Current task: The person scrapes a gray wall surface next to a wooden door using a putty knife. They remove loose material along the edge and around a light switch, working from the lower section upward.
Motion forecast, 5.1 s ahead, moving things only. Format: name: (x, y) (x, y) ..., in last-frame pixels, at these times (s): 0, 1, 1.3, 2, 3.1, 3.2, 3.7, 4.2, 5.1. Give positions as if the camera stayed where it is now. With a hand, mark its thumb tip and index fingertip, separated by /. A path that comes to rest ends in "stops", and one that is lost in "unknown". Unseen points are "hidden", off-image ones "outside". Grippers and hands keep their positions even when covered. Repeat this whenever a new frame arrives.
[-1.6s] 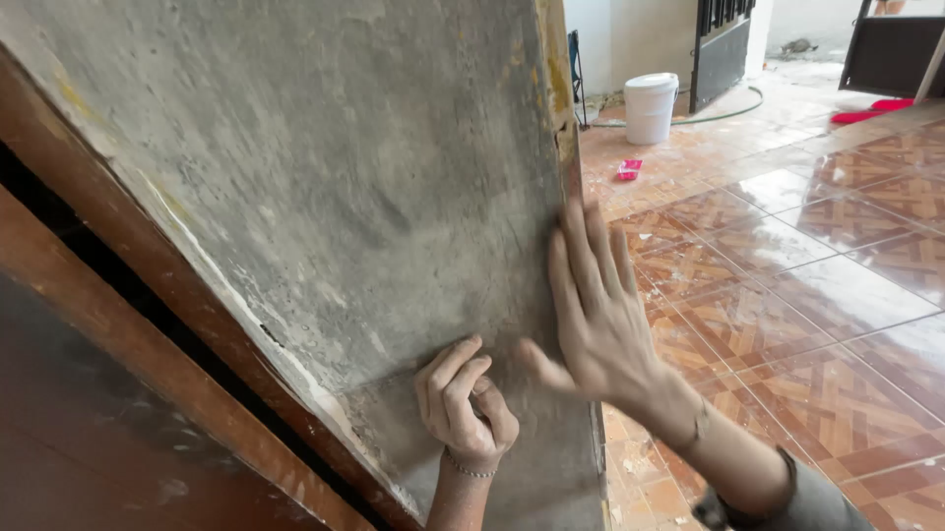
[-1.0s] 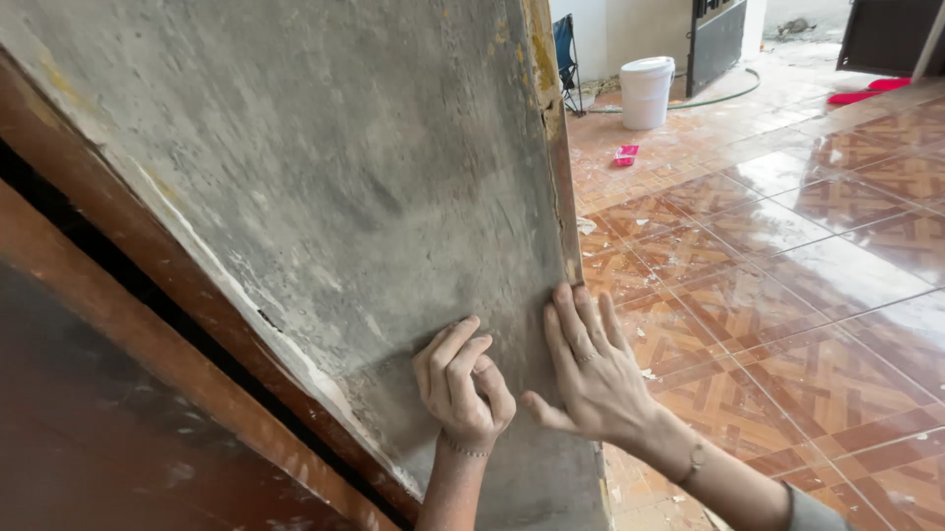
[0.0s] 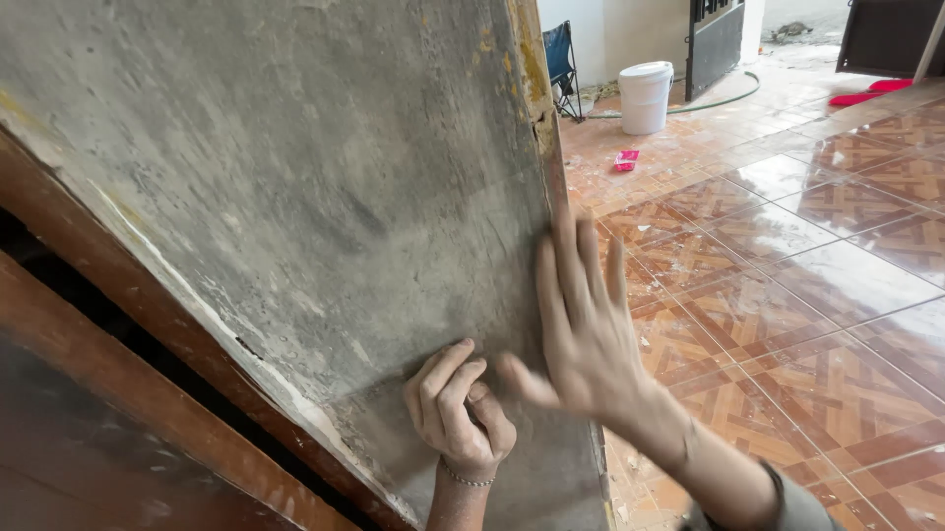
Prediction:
folded brown sandpaper: hidden hidden hidden (592, 255) (612, 279) (608, 280) (589, 285) (595, 285) (667, 369)
left hand: (472, 378)/(480, 358) (468, 381)/(474, 358) (473, 385)/(477, 361) (482, 384)/(483, 358) (500, 391)/(495, 362) (494, 391)/(493, 362) (492, 388)/(494, 361) (491, 393)/(490, 366) (503, 388)/(502, 362)
right hand: (497, 358)/(554, 242) (510, 354)/(586, 235) (493, 365)/(560, 255) (525, 386)/(570, 280) (565, 391)/(592, 294) (557, 371)/(575, 267) (599, 389)/(569, 313) (582, 404)/(575, 304) (709, 424)/(692, 379)

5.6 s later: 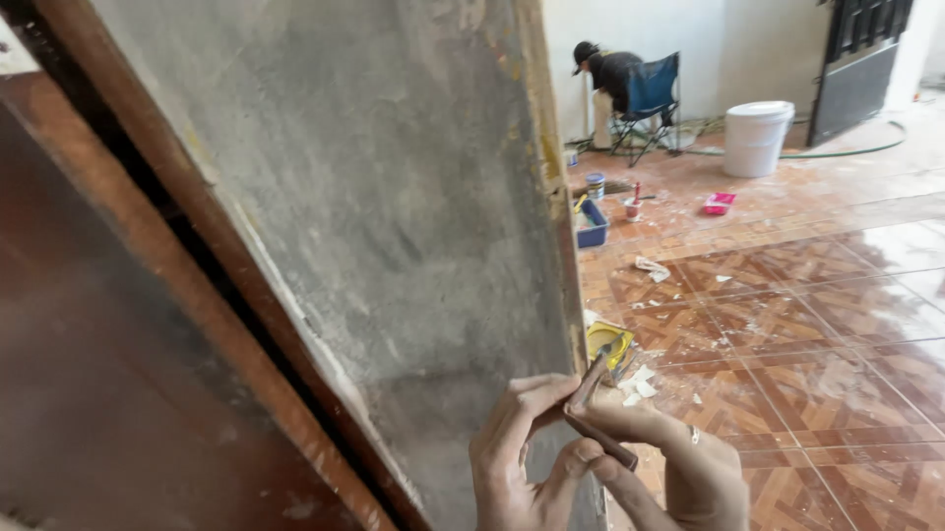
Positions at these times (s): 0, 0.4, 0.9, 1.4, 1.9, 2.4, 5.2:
folded brown sandpaper: (591, 420) (567, 461) (532, 452) (480, 229) (486, 223) hidden hidden
left hand: (601, 432)/(574, 379) (560, 464)/(546, 444) (499, 453)/(506, 440) (436, 403)/(451, 386) (433, 414)/(449, 391) (427, 405)/(439, 382) unknown
right hand: (592, 448)/(597, 406) (575, 481)/(568, 419) (534, 473)/(541, 447) (479, 227)/(495, 215) (493, 239)/(488, 211) (427, 304)/(459, 244) unknown

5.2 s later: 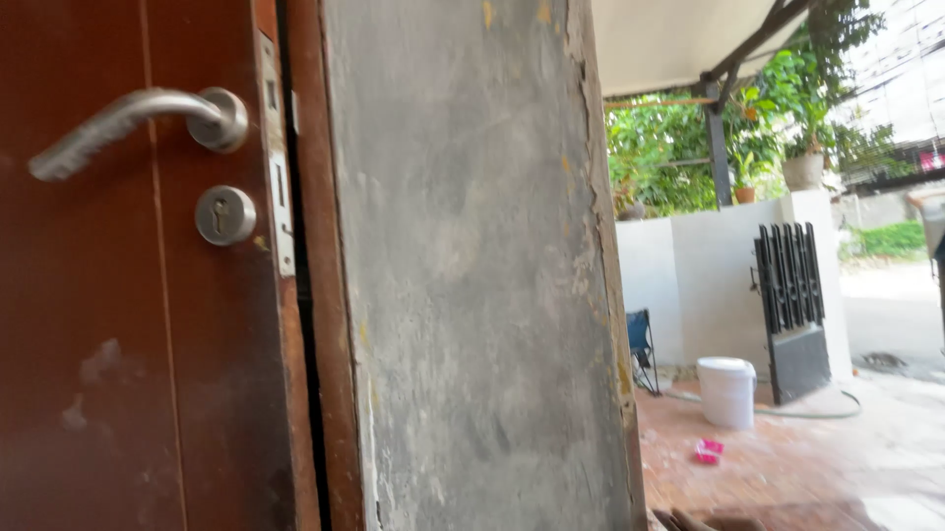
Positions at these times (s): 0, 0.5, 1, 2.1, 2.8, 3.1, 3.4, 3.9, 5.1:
folded brown sandpaper: hidden outside outside outside (796, 504) outside outside (801, 487) outside

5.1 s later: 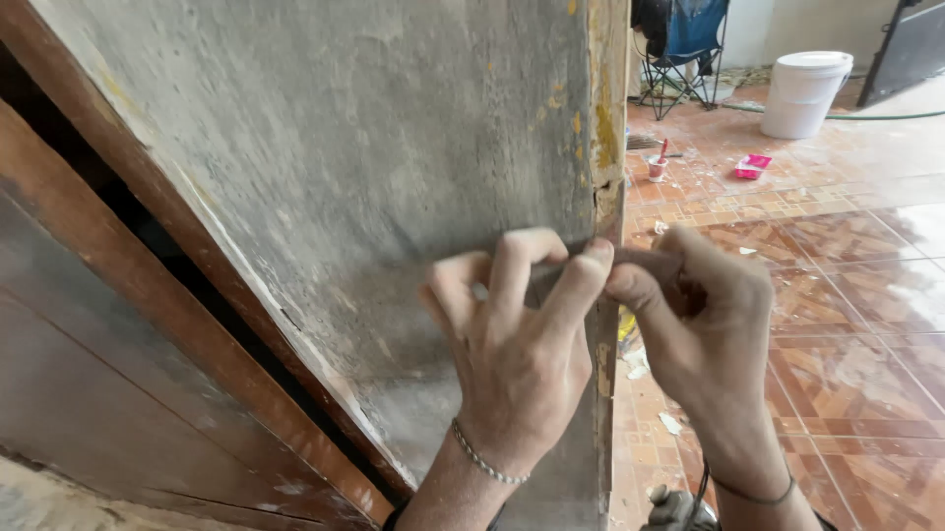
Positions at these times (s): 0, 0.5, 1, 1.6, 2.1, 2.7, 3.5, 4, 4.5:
folded brown sandpaper: (635, 268) (620, 241) (637, 302) (629, 337) (642, 300) (760, 357) hidden hidden hidden
left hand: (587, 270)/(601, 254) (564, 234)/(579, 230) (584, 284)/(612, 289) (591, 326)/(611, 332) (587, 292)/(615, 301) (673, 332)/(586, 270) (674, 371)/(628, 306) (682, 377)/(624, 297) (657, 399)/(638, 346)
right hand: (604, 269)/(633, 288) (592, 244)/(647, 294) (618, 289)/(646, 324) (610, 327)/(638, 354) (611, 299)/(629, 321) (769, 369)/(753, 383) (738, 457)/(748, 457) unknown

